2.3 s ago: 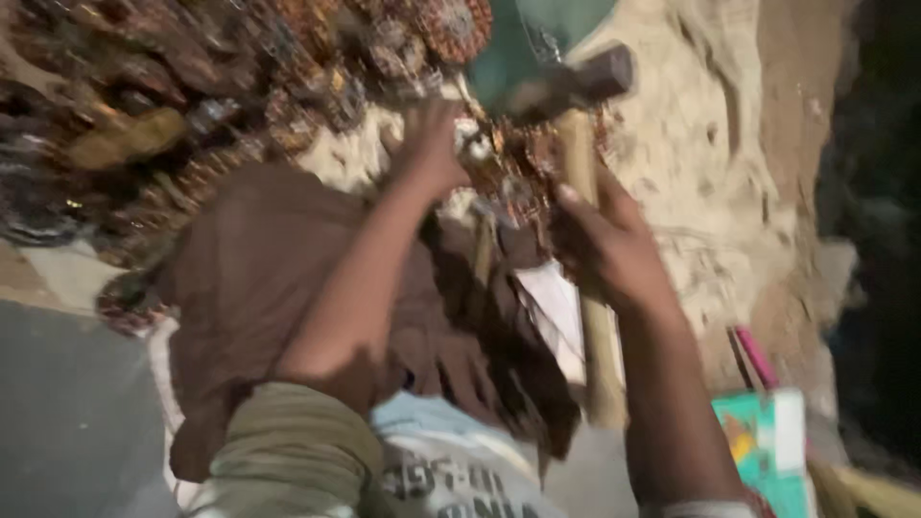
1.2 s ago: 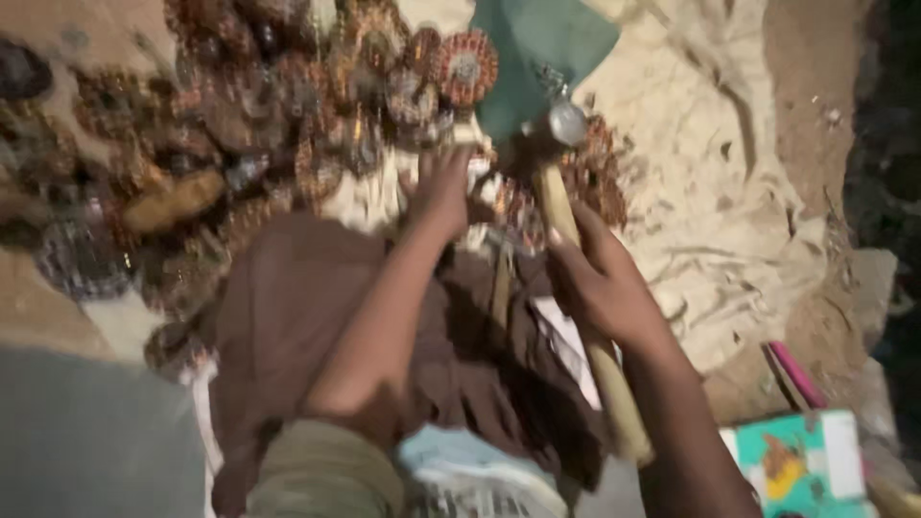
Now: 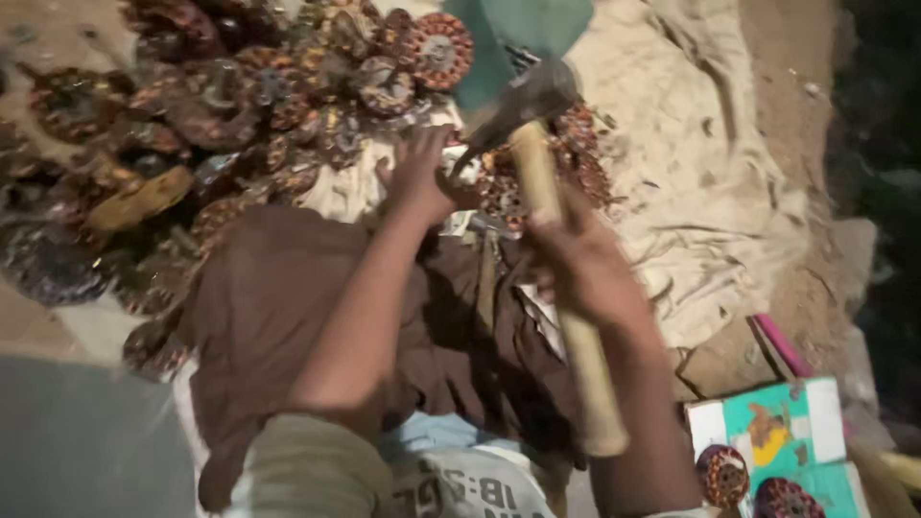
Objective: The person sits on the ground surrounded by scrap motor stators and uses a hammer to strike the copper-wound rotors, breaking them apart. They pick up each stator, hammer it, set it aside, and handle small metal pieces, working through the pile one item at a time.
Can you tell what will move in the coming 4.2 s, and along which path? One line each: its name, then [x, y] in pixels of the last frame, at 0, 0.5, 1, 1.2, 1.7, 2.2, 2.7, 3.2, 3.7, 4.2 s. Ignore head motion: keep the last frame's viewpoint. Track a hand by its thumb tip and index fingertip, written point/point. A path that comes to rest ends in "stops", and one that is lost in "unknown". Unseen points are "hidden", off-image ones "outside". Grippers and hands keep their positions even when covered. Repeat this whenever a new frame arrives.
large wooden-handled hammer: [550, 216] [531, 209] [625, 162] [523, 260] [573, 359] [577, 356] [575, 350] [575, 356] [567, 360] [562, 354]
left hand: [468, 204]/[450, 123] [473, 193]/[445, 125] [475, 203]/[444, 127] [463, 186]/[443, 120] [479, 208]/[441, 118] [368, 226]/[327, 186] [469, 257]/[425, 194] [311, 281]/[330, 265] [356, 225]/[356, 234] [481, 156]/[457, 141]
right hand: [542, 214]/[552, 171] [550, 225]/[578, 179] [575, 225]/[622, 171] [516, 273]/[531, 229] [559, 378]/[564, 349] [578, 368]/[568, 361] [585, 363]/[571, 364] [586, 363]/[569, 360] [572, 370]/[556, 350] [567, 367]/[555, 350]

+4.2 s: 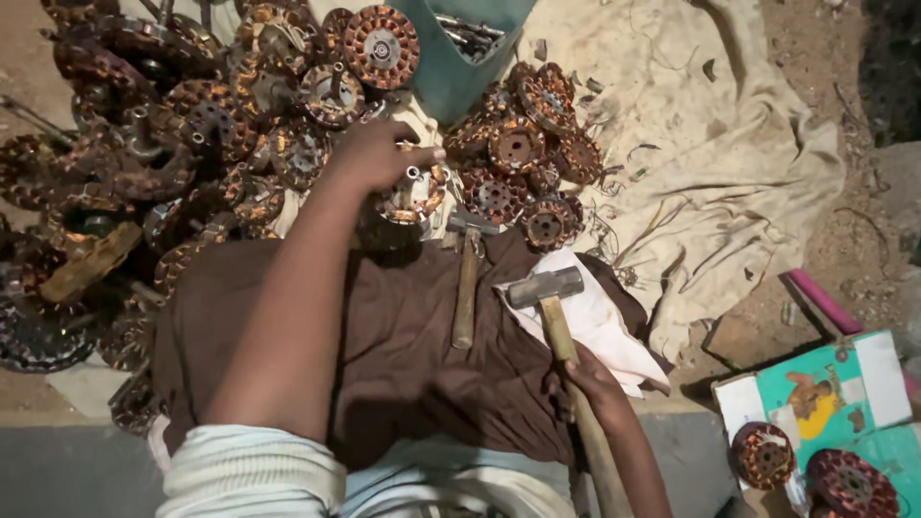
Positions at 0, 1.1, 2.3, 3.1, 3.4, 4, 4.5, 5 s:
large wooden-handled hammer: [563, 350] [548, 333] [482, 262] [556, 211] [570, 236] [595, 238] [687, 187] [541, 200]
small copper-wound stator with silver face: [409, 187] [417, 189] [417, 185] [423, 186] [424, 188] [426, 187] stops
left hand: [435, 153]/[412, 140] [393, 139]/[388, 158] [392, 145]/[393, 167] stops
right hand: [567, 364]/[555, 345] [537, 345]/[543, 305] [478, 277]/[503, 217] [553, 273]/[591, 208] [557, 271]/[573, 239] [551, 288]/[596, 218] [620, 266]/[696, 205] [542, 269]/[591, 175]

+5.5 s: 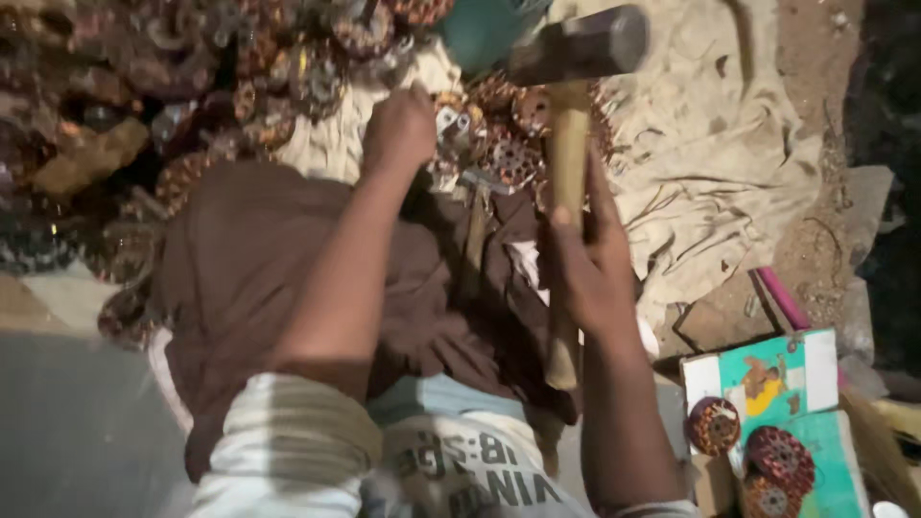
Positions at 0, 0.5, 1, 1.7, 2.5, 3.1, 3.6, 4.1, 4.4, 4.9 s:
large wooden-handled hammer: [570, 158] [524, 212] [491, 262] [446, 251] stops
small copper-wound stator with silver face: [448, 129] [444, 131] [430, 139] [412, 251] [585, 328] [561, 157] stops
short dark steel pipe: hidden hidden hidden [387, 183] [387, 183] [387, 183] [387, 183] [381, 189] [370, 190] [396, 120]
thin steel motor shaft: [456, 125] hidden hidden hidden hidden hidden hidden [411, 189] [406, 193] [450, 137]
left hand: [422, 82]/[419, 110] [418, 76]/[416, 106] [406, 89]/[408, 116] [378, 216]/[392, 243] [330, 287]/[318, 278] [301, 259]/[258, 222] [296, 262]/[255, 219] [298, 257]/[254, 214] [368, 220]/[329, 172] [405, 175]/[404, 128]
right hand: [556, 214]/[593, 150] [517, 230]/[547, 174] [478, 277]/[508, 235] [481, 293]/[504, 247] [617, 318]/[645, 272] [445, 197]/[447, 174] [405, 218]/[416, 182] [393, 213]/[405, 180] [387, 208]/[405, 201] [449, 164]/[453, 149]

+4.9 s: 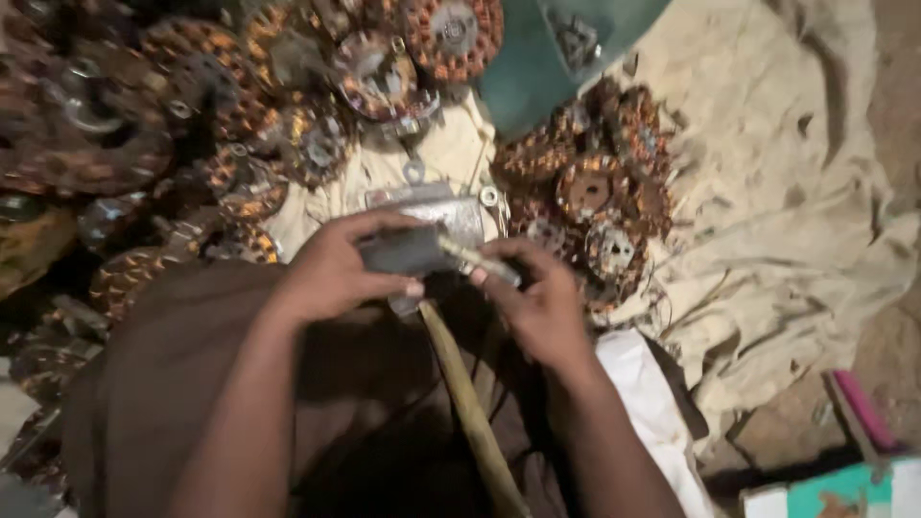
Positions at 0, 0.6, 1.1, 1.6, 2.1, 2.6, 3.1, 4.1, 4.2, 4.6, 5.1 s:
short dark steel pipe: [403, 252] [445, 242] [420, 221] hidden hidden hidden hidden hidden hidden hidden hidden
thin steel motor shaft: [478, 260] [535, 223] [461, 227] [435, 217] [433, 211] [434, 205] [432, 199] [430, 209] [430, 209] [435, 208] [394, 187]
left hand: [414, 293]/[417, 226] [455, 273]/[441, 218] [437, 244]/[428, 157] [441, 215]/[447, 206] [447, 211]/[444, 210] [448, 212]/[438, 204] [443, 208]/[434, 199] [447, 222]/[435, 198] [446, 221]/[433, 199] [452, 218]/[437, 202] [418, 194]/[402, 181]
right hand: [473, 279]/[480, 257] [557, 253]/[524, 226] [485, 258]/[494, 239] [447, 248]/[454, 245] [456, 243]/[466, 238] [465, 241]/[479, 234] [451, 250]/[458, 230] [455, 259]/[458, 269] [454, 256]/[457, 268] [459, 253]/[471, 262] [566, 232]/[555, 248]

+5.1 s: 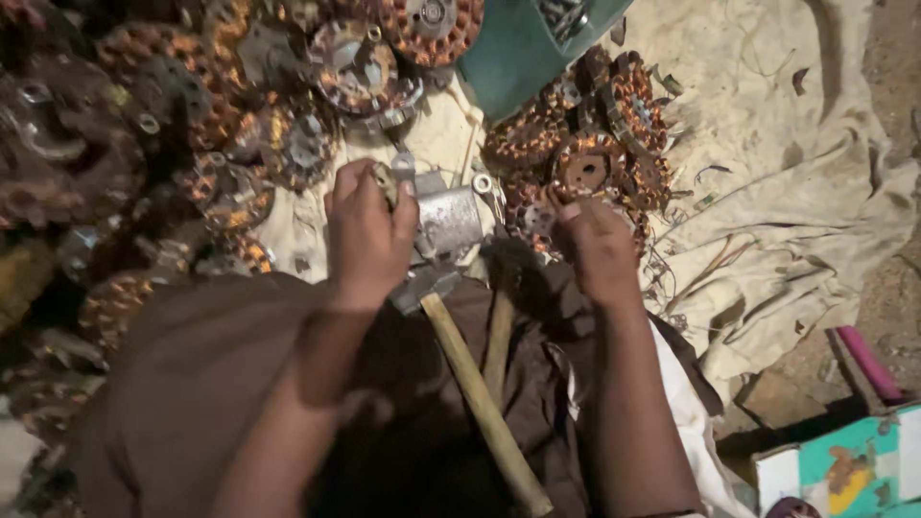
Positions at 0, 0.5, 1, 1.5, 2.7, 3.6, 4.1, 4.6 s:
short dark steel pipe: hidden hidden hidden hidden [430, 213] [462, 227] [455, 228] [437, 220]
thin steel motor shaft: [384, 183] [394, 194] [413, 197] [408, 192] [552, 117] hidden hidden hidden
left hand: [410, 189]/[392, 176] [419, 202]/[405, 188] [429, 199]/[414, 190] [429, 202]/[408, 183] [458, 237]/[434, 178] [435, 198]/[407, 148] [429, 203]/[412, 166] [410, 182]/[393, 154]
right hand: [565, 214]/[555, 232] [440, 250]/[448, 230] [480, 266]/[494, 267] [507, 258]/[508, 254] [580, 189]/[560, 157] [433, 254]/[459, 198] [434, 251]/[456, 190] [429, 255]/[459, 174]

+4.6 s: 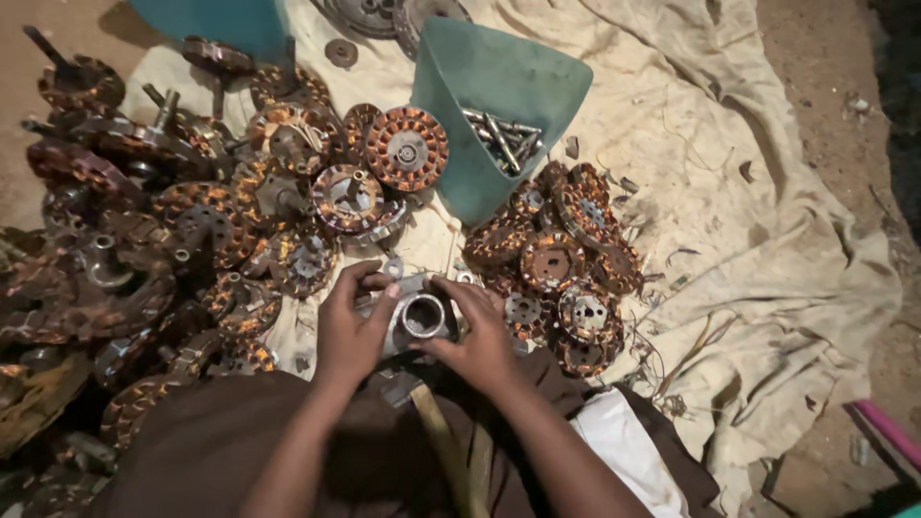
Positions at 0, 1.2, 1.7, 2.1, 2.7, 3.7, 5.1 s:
short dark steel pipe: [420, 318] [420, 320] [420, 320] [420, 320] [420, 320] [421, 312] [445, 334]
purple-rimmed copper stator with shaft: hidden [282, 368] outside outside outside [363, 328] [365, 326]
left hand: [393, 287]/[379, 265] [199, 325]/[228, 272] [324, 497]/[393, 459] outside/[488, 511] [338, 500]/[405, 470] [338, 302]/[337, 298] [341, 306]/[343, 323]
right hand: [412, 350]/[435, 277] [501, 303]/[509, 274] [557, 384]/[564, 359] [562, 391]/[562, 372] outside/[459, 486] [399, 298]/[419, 294] [410, 316]/[426, 313]

